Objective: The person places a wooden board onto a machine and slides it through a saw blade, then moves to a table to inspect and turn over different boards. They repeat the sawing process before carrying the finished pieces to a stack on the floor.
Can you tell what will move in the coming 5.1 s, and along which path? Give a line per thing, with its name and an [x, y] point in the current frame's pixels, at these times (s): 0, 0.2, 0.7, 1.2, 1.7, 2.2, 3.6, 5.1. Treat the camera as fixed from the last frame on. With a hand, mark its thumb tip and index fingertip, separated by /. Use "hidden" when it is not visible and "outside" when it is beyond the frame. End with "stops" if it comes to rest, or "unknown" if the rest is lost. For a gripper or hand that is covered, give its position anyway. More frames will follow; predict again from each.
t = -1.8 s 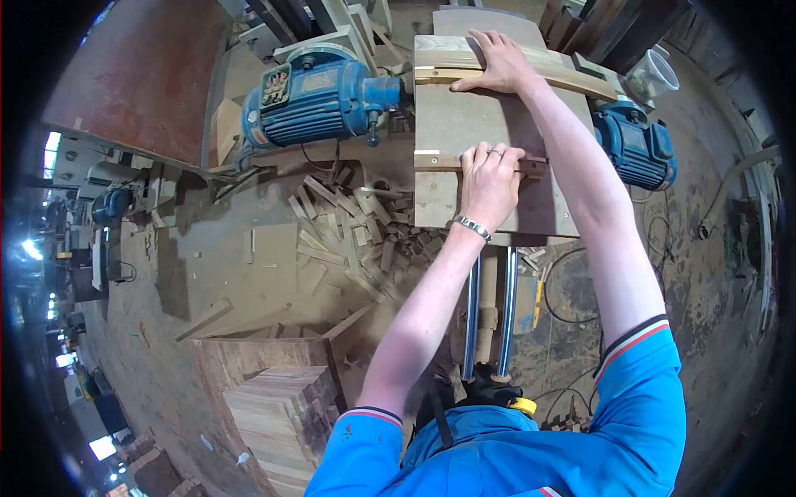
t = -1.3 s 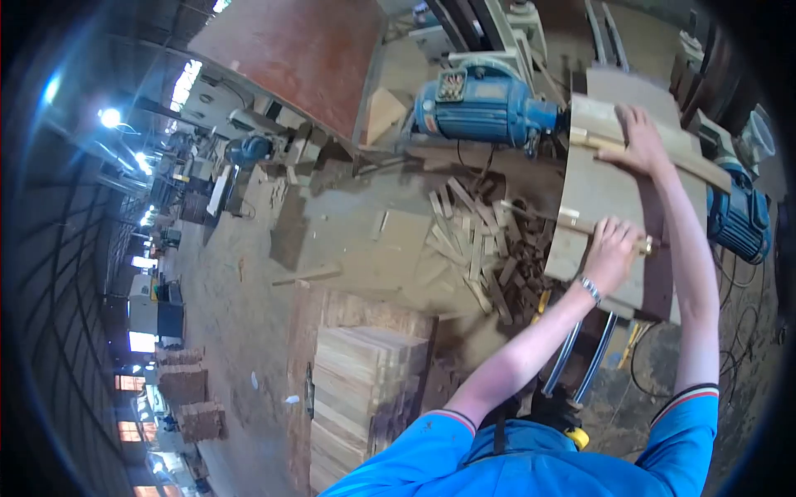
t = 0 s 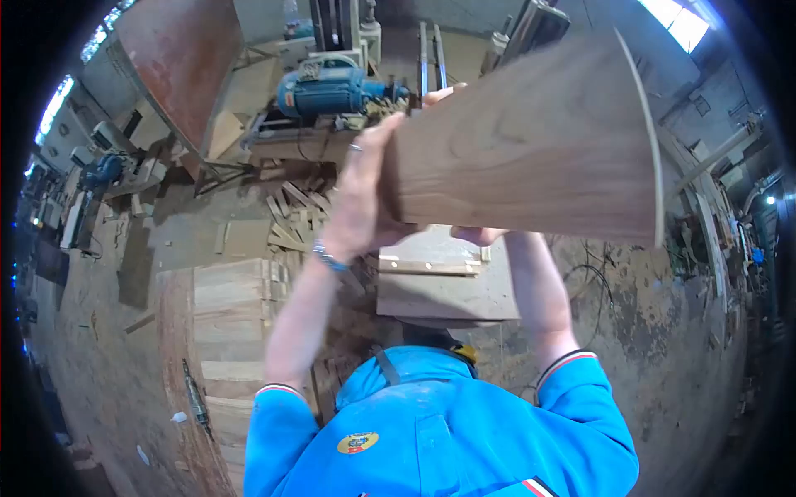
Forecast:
sliding saw table with wooden fences: [445, 242] [445, 242] [445, 242] [445, 242] [449, 222] [449, 164] [442, 65] [420, 264]
pale wooden boards: [522, 155] [419, 194] [390, 244] [395, 249] [397, 242] [405, 176] [428, 68] [401, 220]
left hand: [432, 220]/[403, 116] [355, 232]/[357, 163] [366, 258]/[383, 204] [301, 229]/[277, 226] [313, 236]/[292, 222] [310, 178]/[320, 161] [346, 143]/[336, 137] [364, 376]/[362, 374]
right hand: [439, 227]/[429, 107] [409, 338]/[395, 307] [381, 223]/[395, 212] [390, 227]/[403, 215] [408, 271]/[425, 209] [411, 199]/[426, 146] [411, 78]/[424, 53] [399, 246]/[384, 207]

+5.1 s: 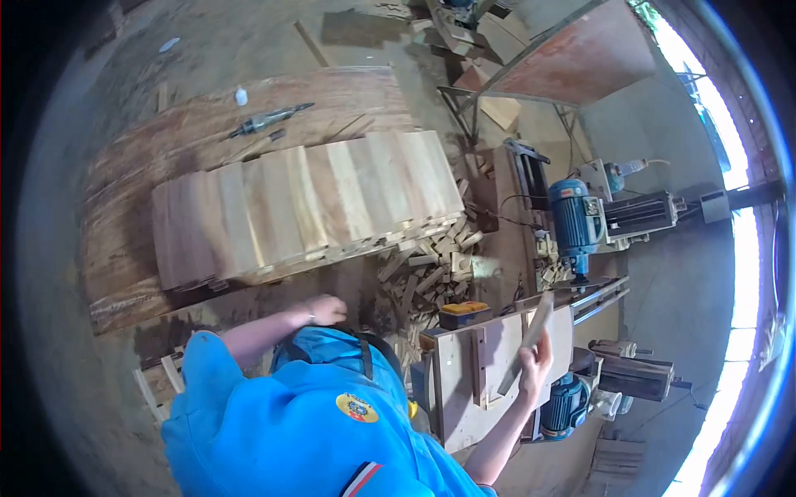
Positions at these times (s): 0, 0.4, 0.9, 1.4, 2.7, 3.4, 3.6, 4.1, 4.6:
pale wooden boards: [527, 342] [424, 287] [318, 318] [152, 243] [177, 242] [177, 242] [177, 242] [177, 242] hidden
pair of yellowish wooden boards: hidden hidden hidden hidden outside outside outside hidden [90, 427]
left hand: [346, 320]/[345, 316] [404, 351]/[390, 312] [300, 381]/[277, 340] [144, 262]/[144, 263] [343, 440]/[350, 443] [222, 452]/[232, 465] [222, 454]/[232, 464] [215, 496]/[219, 494] [192, 443]/[175, 433]
right hand: [521, 351]/[538, 328] [469, 318]/[433, 294] [322, 318]/[286, 292] [185, 238]/[193, 191] [248, 419]/[233, 412] [280, 360]/[287, 352] [268, 386]/[276, 375] [183, 465]/[184, 459] [125, 412]/[119, 378]

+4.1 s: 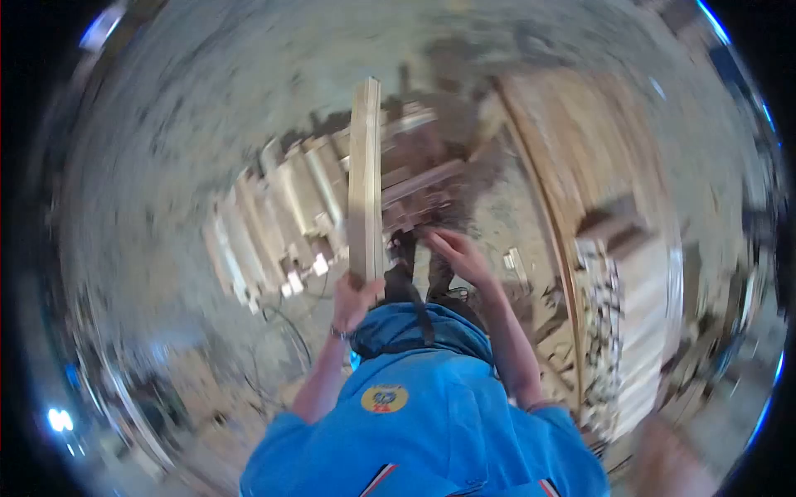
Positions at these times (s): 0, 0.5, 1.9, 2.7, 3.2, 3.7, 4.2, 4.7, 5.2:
pair of yellowish wooden boards: [366, 180] [702, 352] [594, 491] outside outside outside outside outside outside
left hand: [379, 278]/[373, 277] [554, 330]/[557, 305] outside/[635, 489] [603, 486]/[601, 484] outside outside outside outside outside
right hand: [430, 240]/[423, 230] [649, 317]/[654, 298] [542, 492]/outside outside outside outside outside outside outside

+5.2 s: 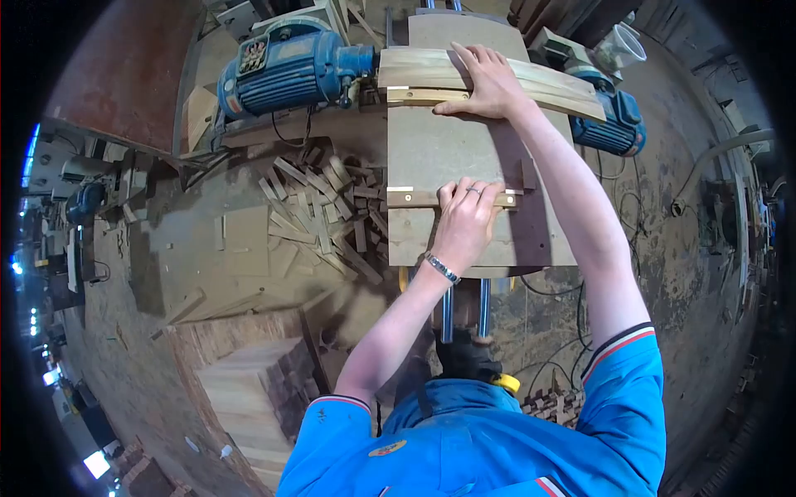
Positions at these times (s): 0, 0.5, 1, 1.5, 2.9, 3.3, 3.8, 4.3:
sliding saw table with wooden fences: [470, 143] [466, 88] [474, 149] [485, 288] [479, 312] [479, 312] [479, 312] [482, 231]
pair of yellowish wooden boards: [491, 77] [492, 32] [505, 82] [510, 207] [427, 374] [406, 363] [393, 376] [402, 296]
left hand: [496, 211]/[500, 188] [490, 125]/[489, 104] [497, 217]/[498, 195] [488, 375]/[495, 365] [348, 389]/[354, 351] [278, 358]/[254, 345] [271, 355]/[261, 342] [301, 316]/[304, 258]
right hand: [441, 109]/[456, 42] [434, 50]/[450, 4] [450, 106]/[462, 55] [493, 239]/[479, 169] [387, 376]/[410, 351] [389, 376]/[410, 351] [437, 416]/[461, 363] [441, 343]/[467, 268]

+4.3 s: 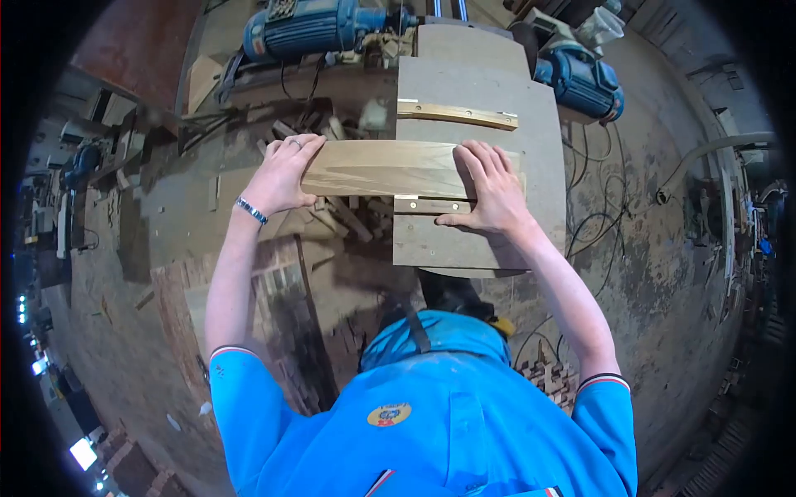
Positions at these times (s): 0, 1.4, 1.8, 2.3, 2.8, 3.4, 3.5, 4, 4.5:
sliding saw table with wooden fences: [475, 137] outside [468, 19] [476, 125] [474, 224] stops
pair of yellowish wooden boards: [408, 169] outside [451, 22] [455, 126] [472, 115] [486, 145] stops
short grained wooden offcut: hidden [367, 13] [382, 205] [349, 294] [322, 327] [355, 313] [385, 314] [452, 253] [451, 278]
short plain wooden offcut: hidden [354, 15] [372, 210] [341, 297] [315, 328] [339, 297] [372, 278] [379, 208] [355, 258]
left hand: [308, 198]/[322, 138] [359, 46]/[344, 7] [393, 247]/[364, 205] [368, 328]/[334, 280] [347, 360]/[308, 314] [353, 336]/[314, 294] [366, 327]/[331, 273] [390, 253]/[363, 228] [388, 291]/[375, 267]
right hand: [442, 222]/[465, 146] [424, 5]/outside [429, 32]/[451, 5] [467, 147]/[451, 96] [497, 147]/[483, 82] [480, 247]/[456, 159] [444, 345]/[415, 249] [512, 229]/[506, 218] [424, 317]/[443, 262]

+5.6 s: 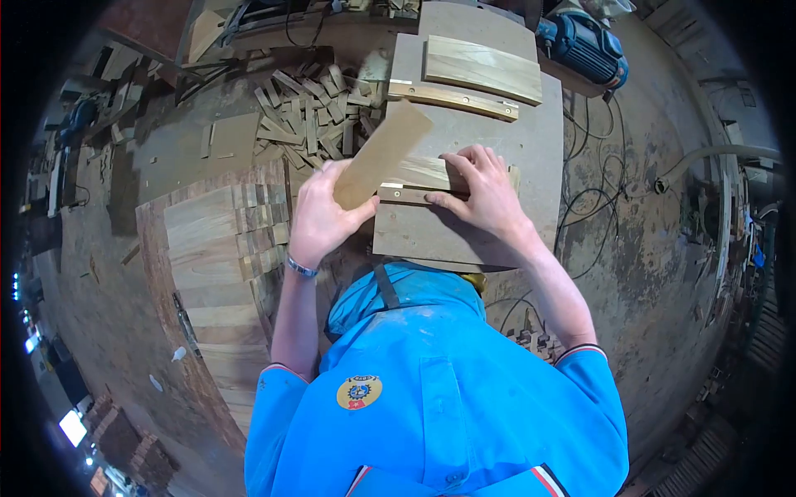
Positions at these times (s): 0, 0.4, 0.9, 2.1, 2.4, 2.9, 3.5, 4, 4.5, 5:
pair of yellowish wooden boards: [484, 68] [484, 68] [484, 68] [484, 68] [484, 68] [484, 68] [484, 68] [477, 67] [428, 112] [290, 423]
short grained wooden offcut: [442, 175] [447, 182] [445, 176] [431, 179] [427, 167] [395, 171] [355, 241] hidden hidden hidden
short plain wooden offcut: [381, 155] [447, 146] [453, 152] [430, 142] [436, 133] [391, 157] [347, 239] hidden hidden hidden
left hand: [373, 196]/[355, 162] [441, 153]/[431, 123] [446, 137]/[445, 117] [403, 146]/[366, 120] [410, 156]/[382, 133] [390, 186]/[369, 148] [352, 245]/[360, 247] [359, 249]/[355, 244] [375, 305]/[351, 286] [295, 455]/[278, 446]
right hand: [435, 199]/[451, 152] [429, 238]/[439, 211] [426, 218]/[463, 132] [440, 184]/[442, 142] [442, 179]/[455, 112] [435, 177]/[413, 144] [435, 217]/[443, 196] [508, 93]/[492, 47] [482, 162]/[397, 140] [279, 432]/[283, 424]

